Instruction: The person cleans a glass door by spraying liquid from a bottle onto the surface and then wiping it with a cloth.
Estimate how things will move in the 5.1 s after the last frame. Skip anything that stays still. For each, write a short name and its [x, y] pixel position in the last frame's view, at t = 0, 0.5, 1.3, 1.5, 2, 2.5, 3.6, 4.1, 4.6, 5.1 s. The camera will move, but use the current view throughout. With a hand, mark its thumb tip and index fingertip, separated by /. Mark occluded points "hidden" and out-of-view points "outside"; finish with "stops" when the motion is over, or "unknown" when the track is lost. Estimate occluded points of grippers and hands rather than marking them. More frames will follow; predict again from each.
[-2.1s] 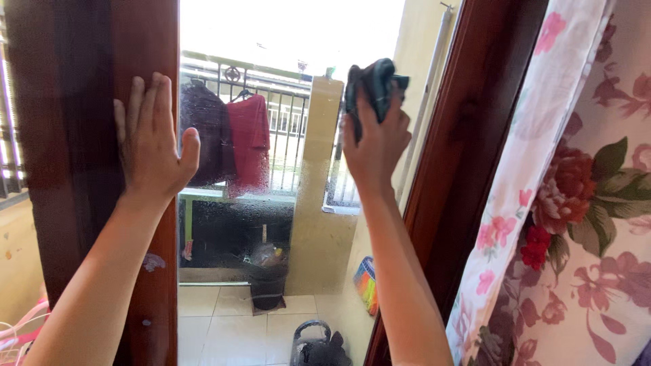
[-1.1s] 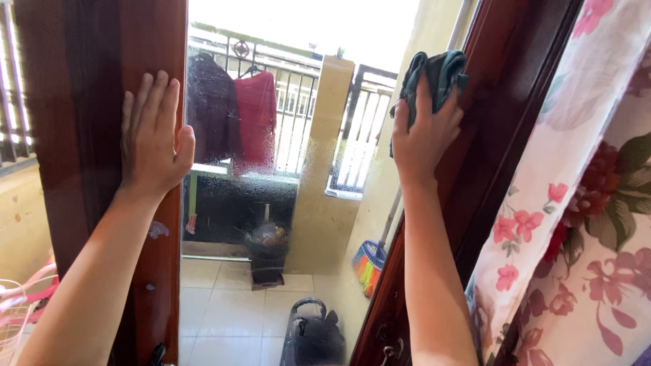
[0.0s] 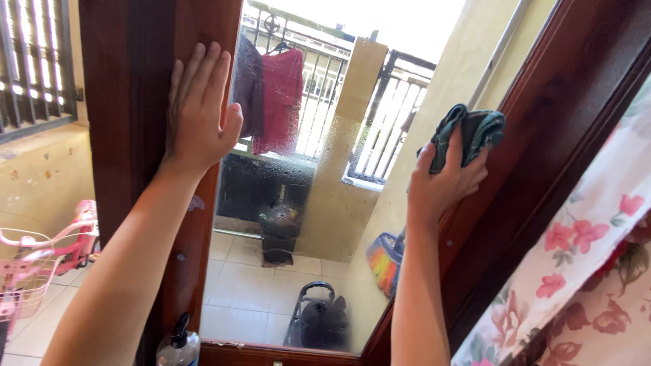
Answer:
teal cleaning cloth: [466, 134] [427, 126] [423, 129] [404, 120] [404, 124] [310, 91] [333, 102] [239, 80] [245, 51] [236, 143]
left hand: [231, 103]/[224, 56] [230, 104]/[223, 55] [220, 104]/[218, 54] [218, 102]/[216, 53] [213, 97]/[211, 50] [207, 120]/[204, 57] [175, 141]/[177, 100] [169, 148]/[168, 118] [164, 160]/[166, 131] [176, 175]/[174, 156]
right hand: [429, 150]/[452, 128] [391, 143]/[411, 118] [377, 145]/[400, 120] [373, 138]/[395, 115] [366, 140]/[387, 114] [281, 122]/[294, 91] [303, 120]/[323, 96] [218, 120]/[224, 83] [231, 93]/[229, 51] [212, 173]/[216, 146]

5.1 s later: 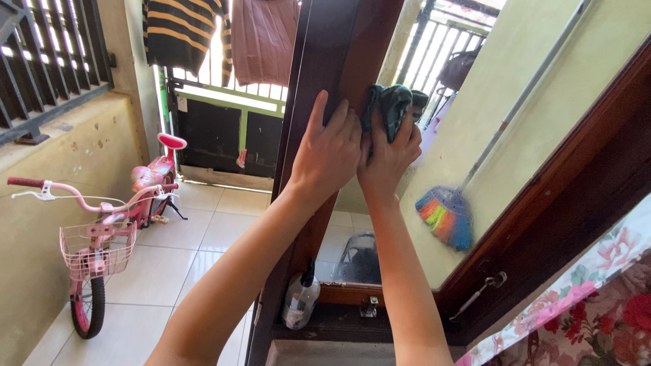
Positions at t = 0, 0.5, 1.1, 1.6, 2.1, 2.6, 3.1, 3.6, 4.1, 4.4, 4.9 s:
teal cleaning cloth: [394, 108] [429, 111] [454, 121] [435, 119] [403, 113] [473, 129] [505, 140] [471, 139] [499, 144] [537, 149] [556, 147]
left hand: [360, 140]/[350, 123] [354, 138]/[351, 113] [355, 139]/[353, 118] [358, 139]/[355, 120] [359, 138]/[357, 119] [380, 162]/[387, 133] [395, 175]/[404, 137] [424, 182]/[431, 144] [444, 192]/[452, 158] [463, 200]/[471, 165] [465, 211]/[471, 176]
right hand: [368, 136]/[374, 112] [400, 133]/[414, 107] [424, 143]/[439, 116] [409, 143]/[420, 118] [373, 135]/[384, 113] [434, 144]/[455, 125] [470, 154]/[488, 137] [443, 160]/[455, 142] [469, 160]/[487, 143] [502, 163]/[522, 146] [518, 159]/[550, 139]

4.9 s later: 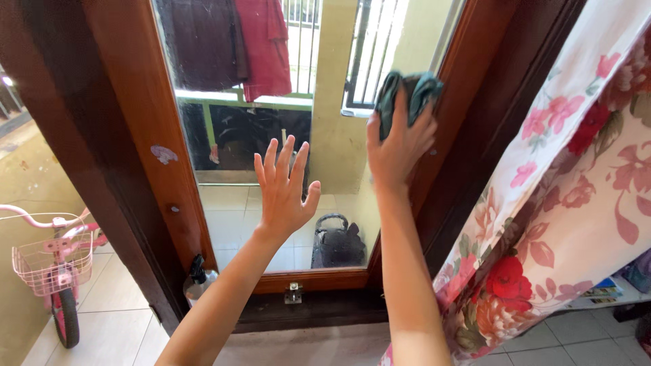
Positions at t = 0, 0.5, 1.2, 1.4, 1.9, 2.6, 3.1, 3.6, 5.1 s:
teal cleaning cloth: [408, 98] [403, 114] [354, 156] [337, 158] [333, 159] [316, 155] [347, 164] [328, 169] [268, 155]
left hand: [315, 184]/[305, 145] [310, 201]/[299, 164] [291, 214]/[279, 181] [287, 213]/[273, 179] [260, 219]/[241, 186] [218, 202]/[184, 172] [215, 209]/[183, 174] [206, 210]/[173, 175] [175, 228]/[159, 188]
right hand: [374, 118]/[398, 90] [375, 133]/[391, 108] [331, 171]/[345, 152] [321, 175]/[328, 156] [309, 177]/[318, 158] [296, 171]/[308, 153] [328, 171]/[345, 155] [303, 174]/[319, 156] [249, 164]/[266, 147]

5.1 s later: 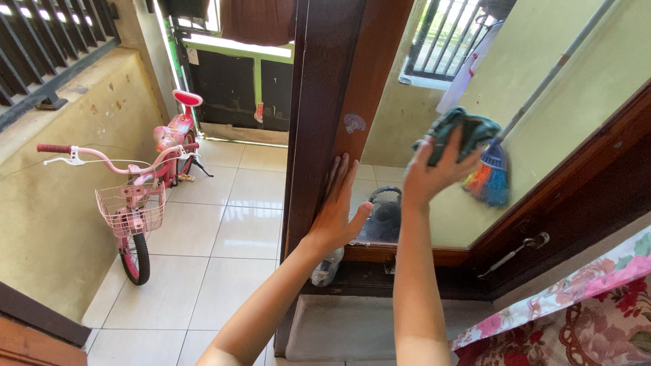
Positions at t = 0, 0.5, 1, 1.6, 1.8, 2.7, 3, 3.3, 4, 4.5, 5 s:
teal cleaning cloth: [460, 135] [397, 135] [410, 95] [427, 165] [401, 160] [400, 162] [453, 173] [392, 163] [421, 172] [504, 176] [531, 182]
left hand: [372, 203]/[352, 160] [361, 206]/[345, 164] [356, 207]/[340, 167] [358, 213]/[341, 174] [357, 213]/[343, 174] [367, 218]/[349, 177] [371, 216]/[347, 176] [380, 219]/[357, 177] [415, 221]/[392, 185] [442, 227]/[419, 192] [463, 234]/[441, 200]
right hand: [431, 142]/[459, 126] [375, 158]/[378, 135] [388, 121]/[392, 96] [404, 175]/[415, 161] [379, 175]/[391, 157] [378, 178]/[383, 161] [431, 181]/[445, 166] [375, 179]/[378, 162] [401, 189]/[405, 175] [476, 186]/[499, 173] [503, 191]/[518, 177]

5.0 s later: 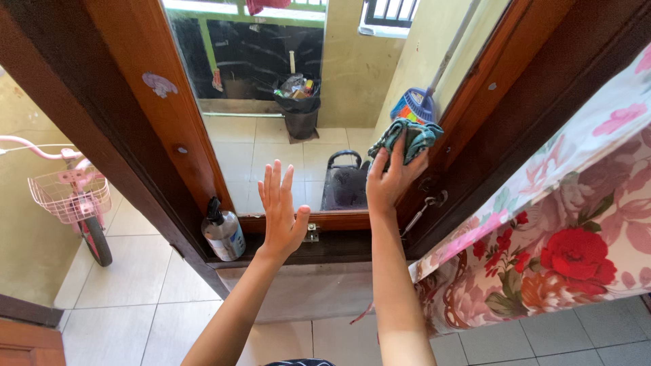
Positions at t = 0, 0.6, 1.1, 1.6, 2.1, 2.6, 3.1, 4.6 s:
teal cleaning cloth: [409, 138] [417, 130] [398, 167] [417, 126] [371, 160] [401, 162] [345, 164] [305, 166]
left hand: [306, 204]/[291, 168] [341, 207]/[324, 171] [340, 210]/[324, 177] [340, 215]/[323, 183] [316, 221]/[300, 190] [299, 214]/[284, 186] [291, 216]/[274, 190] [216, 220]/[198, 199]
right hand: [382, 150]/[395, 133] [392, 147]/[406, 125] [378, 179]/[387, 162] [392, 143]/[402, 122] [354, 172]/[364, 155] [378, 171]/[392, 155] [329, 181]/[335, 163] [288, 179]/[300, 161]

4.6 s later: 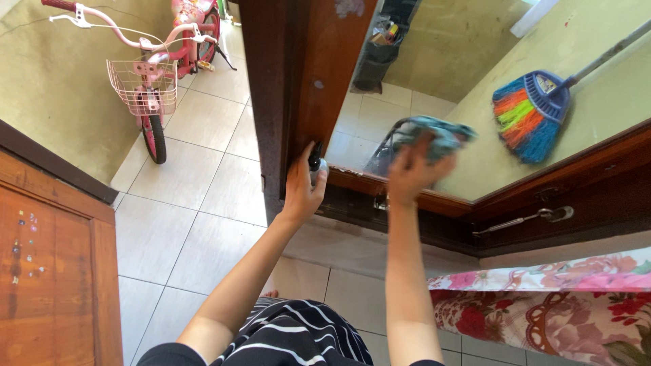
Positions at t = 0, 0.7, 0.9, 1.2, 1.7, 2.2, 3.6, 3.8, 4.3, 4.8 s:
teal cleaning cloth: [433, 137] [412, 131] [439, 149] [385, 110] [352, 136] [357, 130] [351, 137] [394, 152] [366, 146] [438, 162]
clear spray bottle with black nozzle: [317, 170] [315, 171] [315, 175] [314, 179] [314, 183] [313, 184] [315, 176] [314, 177] [324, 184] [343, 194]
left hand: [322, 169]/[311, 142] [311, 173]/[306, 151] [310, 177]/[305, 156] [307, 183]/[302, 163] [303, 186]/[301, 167] [303, 187]/[301, 166] [314, 176]/[308, 157] [315, 176]/[310, 155] [330, 181]/[324, 161] [354, 192]/[347, 175]
right hand: [405, 145]/[430, 131] [390, 138]/[412, 124] [420, 150]/[447, 143] [359, 120]/[373, 100] [337, 148]/[339, 130] [338, 141]/[339, 126] [338, 149]/[335, 137] [373, 158]/[378, 149] [354, 157]/[353, 146] [417, 163]/[433, 156]

